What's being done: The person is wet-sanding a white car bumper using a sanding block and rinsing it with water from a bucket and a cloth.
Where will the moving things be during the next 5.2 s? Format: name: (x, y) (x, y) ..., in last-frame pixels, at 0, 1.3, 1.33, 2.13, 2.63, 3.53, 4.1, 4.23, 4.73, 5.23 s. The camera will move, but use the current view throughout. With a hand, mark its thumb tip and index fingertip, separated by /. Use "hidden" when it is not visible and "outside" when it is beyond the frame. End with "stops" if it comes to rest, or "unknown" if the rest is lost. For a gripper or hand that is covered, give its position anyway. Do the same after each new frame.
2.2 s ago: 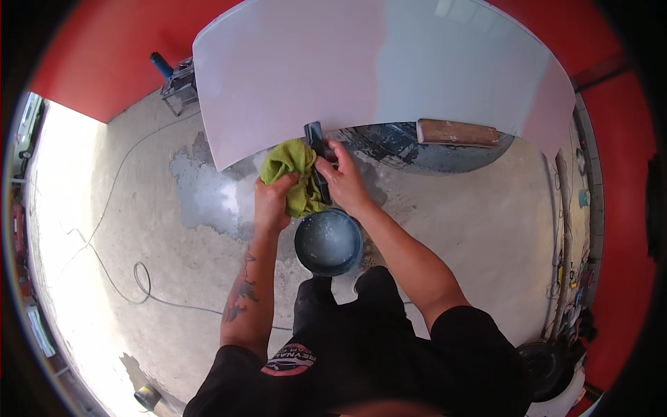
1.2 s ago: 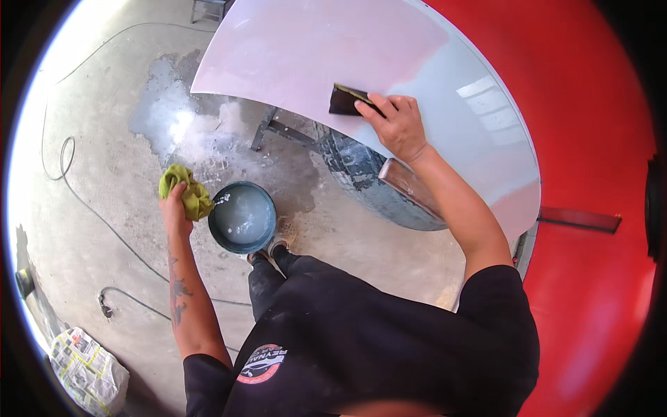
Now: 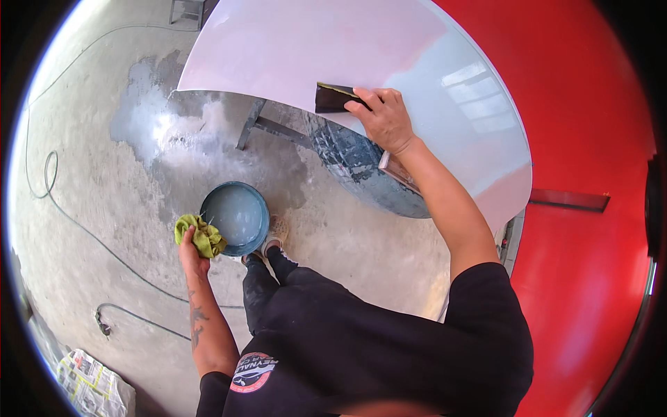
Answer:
green cloth: (201, 236) (209, 231) (210, 230) (197, 234) (204, 234) (218, 226) (218, 235) (215, 237) (211, 241) (211, 241)
black sanding block: (344, 99) (362, 106) (354, 98) (368, 129) (361, 131) (284, 97) (267, 94) (353, 126) (319, 117) (317, 118)
left hand: (191, 225)/(196, 220) (202, 224)/(205, 218) (202, 222)/(206, 216) (190, 225)/(195, 219) (195, 225)/(200, 220) (210, 218)/(214, 214) (209, 229)/(212, 223) (207, 231)/(211, 225) (201, 233)/(205, 228) (201, 234)/(205, 229)
right hand: (358, 105)/(349, 101) (378, 113)/(353, 109) (372, 104)/(346, 99) (378, 129)/(351, 125) (373, 129)/(344, 126) (316, 101)/(284, 100) (294, 96)/(262, 96) (367, 125)/(338, 124) (334, 114)/(313, 112) (336, 111)/(314, 111)

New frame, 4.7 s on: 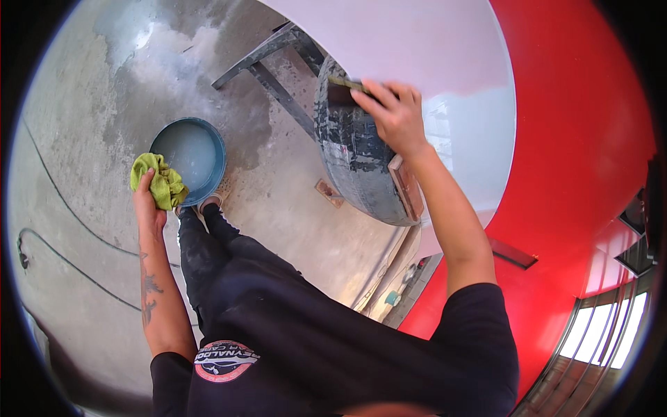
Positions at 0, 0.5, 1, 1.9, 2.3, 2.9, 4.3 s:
green cloth: (159, 180) (160, 181) (161, 175) (168, 174) (173, 171) (384, 45) outside
black sanding block: (354, 93) (354, 93) (357, 123) (356, 61) outside (383, 96) outside
left hand: (152, 167)/(157, 162) (152, 169)/(156, 163) (154, 161)/(157, 156) (159, 164)/(163, 156) (164, 161)/(169, 154) (395, 56)/(388, 30) outside
right hand: (370, 98)/(353, 85) (375, 96)/(356, 85) (377, 121)/(361, 113) (376, 69)/(359, 49) (361, 14)/outside (383, 92)/(373, 75) (418, 24)/(401, 2)

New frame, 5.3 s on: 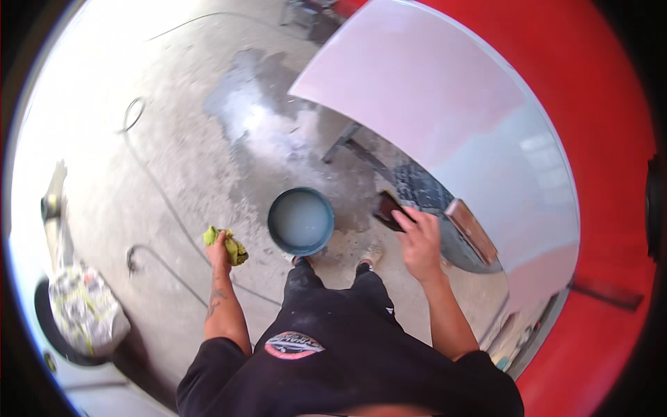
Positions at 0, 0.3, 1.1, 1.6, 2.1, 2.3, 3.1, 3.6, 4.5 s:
green cloth: (227, 246) (227, 338) (559, 168) stops
black sanding block: (395, 213) (534, 209) (574, 172) (577, 170) (577, 167) (577, 166) (578, 162) stops
left hand: (225, 228)/(220, 227) (211, 323)/(208, 326) (522, 162)/(500, 120) (399, 1)/(350, 3) (450, 37)/(400, 24) (469, 57)/(420, 37) (512, 163)/(492, 125) (514, 80)/(480, 37) (428, 52)/(382, 34)
right hand: (404, 234)/(400, 214) (534, 228)/(538, 202) (570, 182)/(576, 164) (576, 183)/(576, 161) (578, 183)/(576, 158) (578, 181)/(576, 157) (579, 175)/(576, 154) stops

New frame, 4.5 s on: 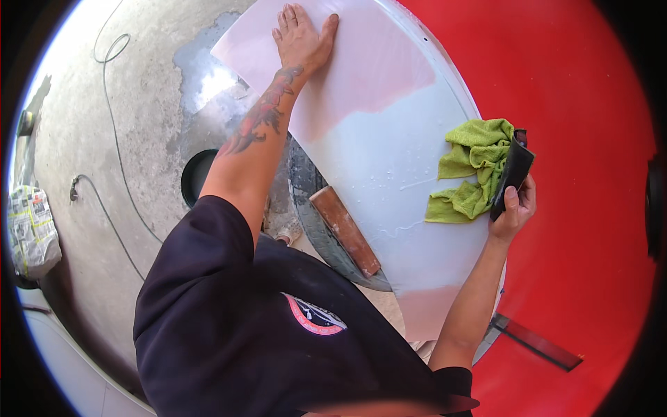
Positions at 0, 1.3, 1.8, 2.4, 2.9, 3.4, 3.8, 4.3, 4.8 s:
black sanding block: (514, 173) (515, 183) (516, 180) (518, 179) (517, 179) (514, 177) (509, 175) (505, 169) (503, 158)
left hand: (338, 26)/(299, 8) (273, 8)/(241, 16) (311, 35)/(270, 29) (305, 56)/(265, 48) (350, 20)/outside (379, 128)/(350, 80) (393, 26)/outside (400, 118)/(368, 73) (385, 183)/(366, 137)
right hand: (511, 187)/(517, 165) (511, 196)/(522, 172) (512, 195)/(525, 171) (514, 194)/(524, 170) (513, 193)/(525, 170) (509, 192)/(522, 169) (502, 188)/(519, 166) (498, 180)/(514, 158) (498, 170)/(511, 151)

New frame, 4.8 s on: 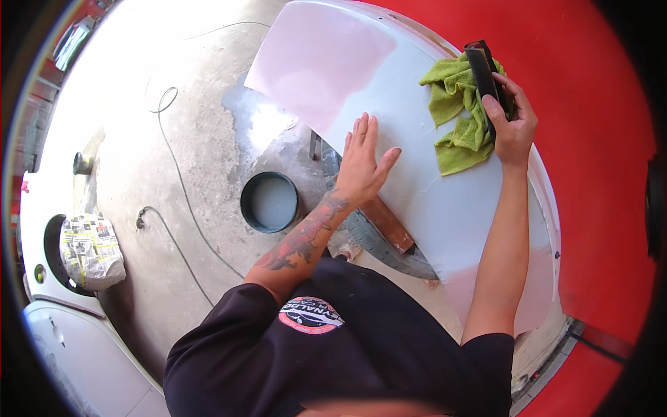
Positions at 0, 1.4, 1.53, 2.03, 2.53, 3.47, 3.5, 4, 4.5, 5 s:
green cloth: (459, 112) (128, 171) (134, 134) (212, 48) (341, 18) (423, 94) (425, 89) (383, 28) (390, 28) (390, 25)
black sanding block: (487, 85) (150, 162) (172, 139) (252, 56) (346, 76) (287, 74) (290, 72) (301, 64) (301, 62) (308, 55)
left hand: (394, 152)/(368, 117) (136, 163)/(143, 160) (148, 126)/(153, 122) (228, 64)/(244, 43) (337, 28)/(362, 11) (399, 79)/(431, 82) (401, 75)/(432, 76) (367, 36)/(384, 29) (373, 36)/(393, 29) (374, 31)/(396, 26)
right hand: (484, 97)/(493, 77) (147, 162)/(151, 157) (169, 135)/(174, 132) (235, 66)/(246, 62) (332, 75)/(352, 78) (281, 72)/(294, 71) (286, 72)/(299, 69) (295, 71)/(307, 65) (296, 70)/(306, 62) (304, 63)/(314, 57)

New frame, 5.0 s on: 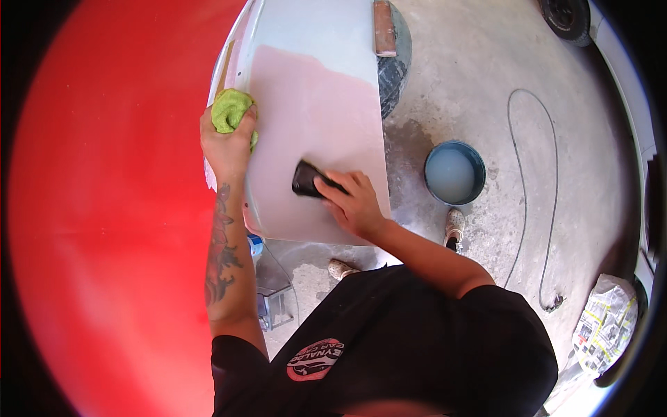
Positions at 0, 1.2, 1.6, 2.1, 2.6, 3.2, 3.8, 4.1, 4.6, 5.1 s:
green cloth: (233, 112) (228, 108) (224, 112) (223, 114) (220, 114) (224, 108) (220, 113) stops
black sanding block: (316, 181) (279, 44) (274, 64) (308, 112) (317, 106) (338, 70) (345, 88) (342, 122) (333, 114) (347, 121)
left hand: (252, 107)/(232, 103) (233, 96)/(223, 97) stops
right hand: (326, 186)/(315, 165) (282, 73)/(279, 49) (281, 92)/(275, 67) (322, 137)/(313, 113) (331, 130)/(322, 107) (342, 100)/(341, 75) (351, 115)/(348, 93) (353, 142)/(349, 118) (341, 132)/(340, 109) (354, 142)/(353, 117)

